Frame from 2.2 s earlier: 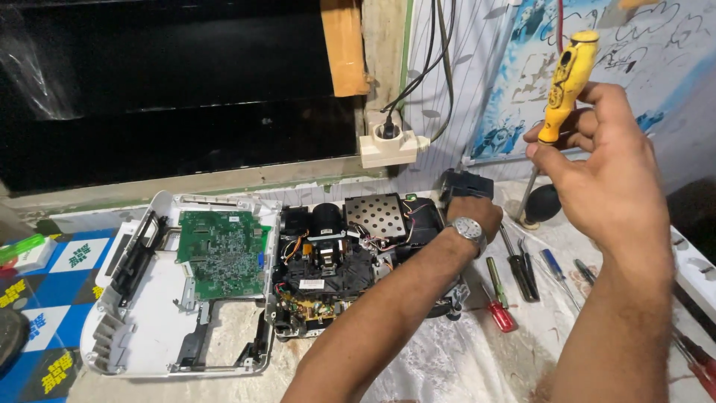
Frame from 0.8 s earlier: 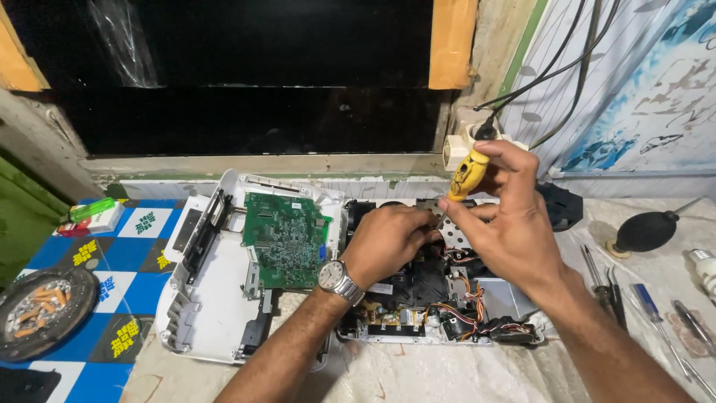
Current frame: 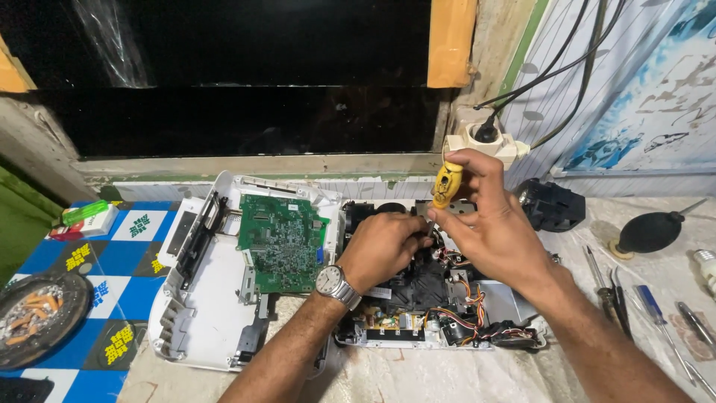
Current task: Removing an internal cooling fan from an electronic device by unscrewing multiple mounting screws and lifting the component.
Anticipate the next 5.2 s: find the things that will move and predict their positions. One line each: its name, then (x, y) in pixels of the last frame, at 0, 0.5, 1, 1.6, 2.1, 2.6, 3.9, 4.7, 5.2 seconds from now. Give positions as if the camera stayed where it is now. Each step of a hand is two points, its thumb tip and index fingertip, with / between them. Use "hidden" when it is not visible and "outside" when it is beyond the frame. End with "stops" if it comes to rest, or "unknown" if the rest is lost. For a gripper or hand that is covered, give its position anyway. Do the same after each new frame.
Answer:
yellow-handled screwdriver: (442, 197) (442, 191) (441, 194) (441, 198) (444, 191) (446, 204) (440, 204) (439, 202) (431, 208)
left hand: (424, 238)/(422, 234) (418, 237)/(422, 228) (418, 238)/(423, 226) (417, 242)/(422, 230) (408, 229)/(417, 224) (425, 234)/(437, 226) (432, 245)/(420, 240) (426, 241)/(413, 234) (421, 237)/(413, 229)
right hand: (432, 214)/(451, 157) (433, 205)/(449, 153) (430, 207)/(449, 154) (432, 186)/(454, 153) (446, 177)/(443, 151) (467, 182)/(436, 158) (423, 232)/(430, 219) (424, 230)/(424, 215) (412, 241)/(414, 220)

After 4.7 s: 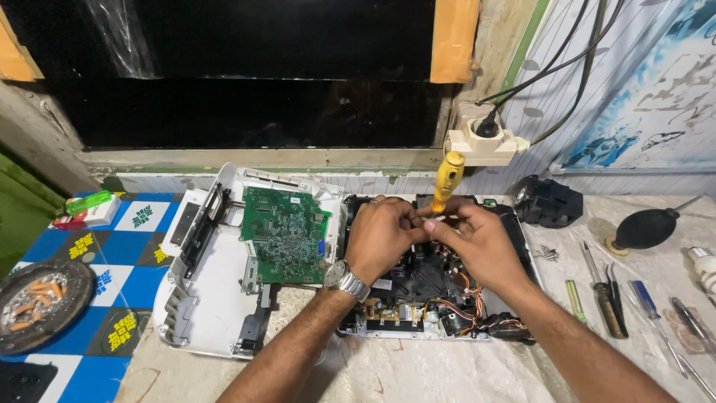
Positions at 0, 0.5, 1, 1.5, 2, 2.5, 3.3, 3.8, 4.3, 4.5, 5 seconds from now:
yellow-handled screwdriver: (441, 196) (432, 202) (445, 191) (462, 184) (453, 202) (454, 201) (452, 203) (452, 202) (447, 197) (446, 195) (442, 192)
left hand: (427, 235)/(414, 228) (422, 231)/(414, 223) (437, 238)/(416, 225) (422, 228)/(417, 222) (375, 196)/(365, 190) (379, 199)/(376, 198) (381, 201)/(379, 202) (384, 201)/(384, 204) (434, 213)/(440, 192) (443, 210)/(443, 181) (443, 206)/(440, 194)
right hand: (425, 223)/(425, 209) (413, 233)/(416, 213) (436, 219)/(435, 184) (450, 213)/(446, 174) (443, 228)/(442, 202) (442, 224)/(443, 201) (440, 225)/(440, 202) (439, 224)/(441, 201) (442, 224)/(439, 198) (440, 219)/(439, 197) (444, 222)/(437, 212)

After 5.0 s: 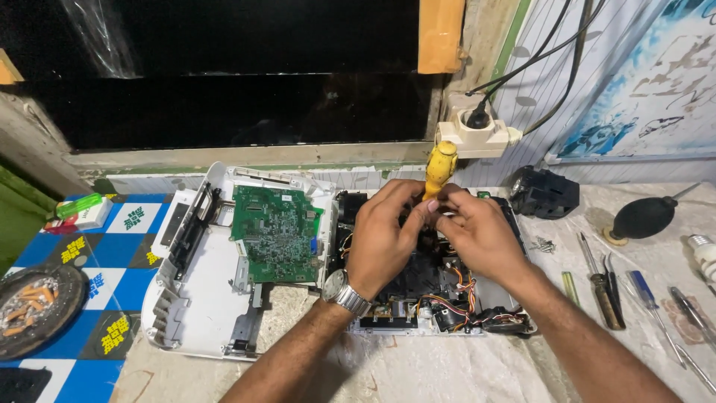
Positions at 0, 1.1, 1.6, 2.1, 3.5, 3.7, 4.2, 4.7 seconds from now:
right hand: (436, 217)/(429, 207) (442, 214)/(440, 220) (440, 212)/(437, 217) (440, 217)/(437, 218) (455, 201)/(452, 183) (447, 182)/(444, 144) (422, 178)/(447, 168) (398, 164)/(418, 169)

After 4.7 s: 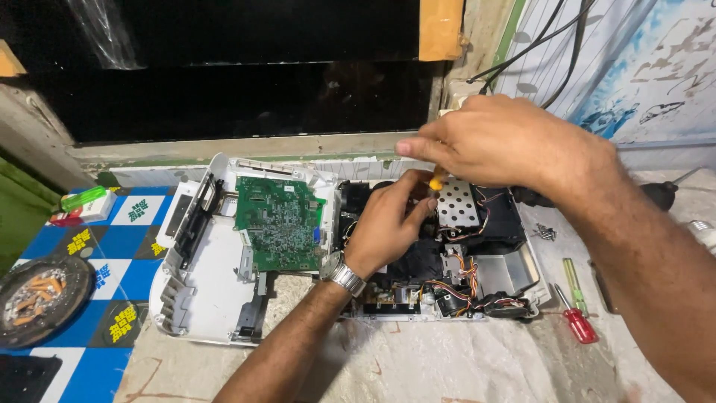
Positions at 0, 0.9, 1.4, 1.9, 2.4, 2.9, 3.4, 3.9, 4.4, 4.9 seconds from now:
yellow-handled screwdriver: (437, 179) (433, 177) (430, 170) (429, 169) (438, 169) (431, 166) (436, 170) (426, 174) (437, 172) (433, 172)
left hand: (433, 201)/(433, 182) (436, 200)/(420, 202) (433, 205)/(431, 204) (436, 206)/(427, 200) (439, 208)/(425, 200) (426, 211)/(419, 204) (410, 213)/(410, 199) (402, 193)/(414, 163) (445, 187)/(436, 162) (455, 185)/(435, 157)
right hand: (398, 150)/(418, 156) (418, 158)/(432, 127) (419, 163)/(435, 94) (424, 160)/(423, 132) (418, 195)/(425, 181) (425, 192)/(420, 169) (423, 196)/(422, 171) (412, 199)/(414, 192) (416, 210)/(415, 196) (412, 212)/(416, 201)

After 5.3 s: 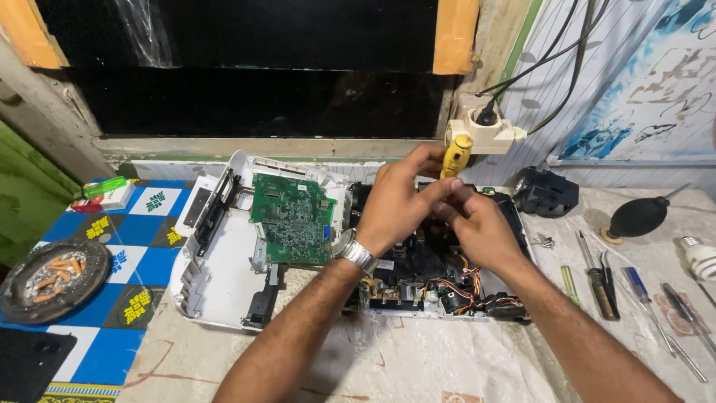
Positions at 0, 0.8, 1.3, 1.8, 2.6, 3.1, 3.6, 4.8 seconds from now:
yellow-handled screwdriver: (449, 174) (436, 182) (435, 183) (438, 180) (455, 174) (465, 170) (514, 146) (696, 102)
left hand: (458, 184)/(453, 155) (471, 193)/(445, 152) (468, 196)/(452, 168) (474, 190)/(435, 145) (417, 160)/(430, 165) (413, 199)/(428, 191) (446, 223)/(450, 201) (553, 247)/(549, 248)
right hand: (434, 207)/(428, 206) (436, 212)/(436, 210) (448, 215)/(443, 220) (432, 208)/(428, 202) (444, 202)/(437, 169) (452, 201)/(444, 168) (483, 185)/(482, 144) (639, 140)/(660, 110)

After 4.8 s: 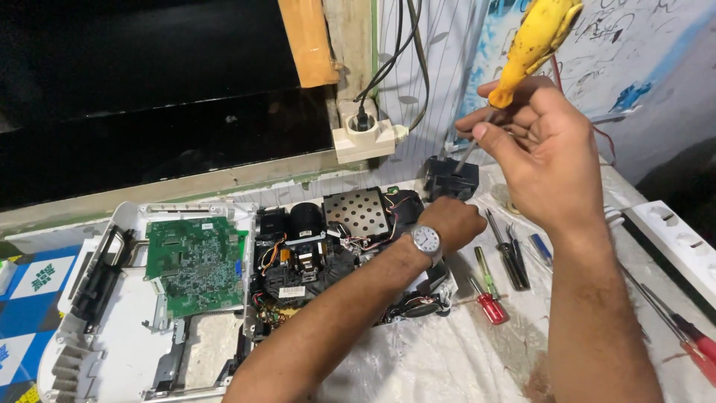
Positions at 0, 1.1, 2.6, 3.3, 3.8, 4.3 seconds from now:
yellow-handled screwdriver: (508, 86) (432, 140) (411, 164) (400, 176) (402, 172) (486, 199)
left hand: (467, 230)/(465, 231) (310, 245)/(306, 237) (323, 308)/(325, 262) (338, 311)/(362, 254) (317, 290)/(353, 262) (338, 279)/(339, 269)
right hand: (474, 129)/(482, 98) (423, 166)/(434, 145) (399, 188)/(410, 167) (386, 201)/(394, 187) (391, 202)/(404, 176) (476, 224)/(494, 210)

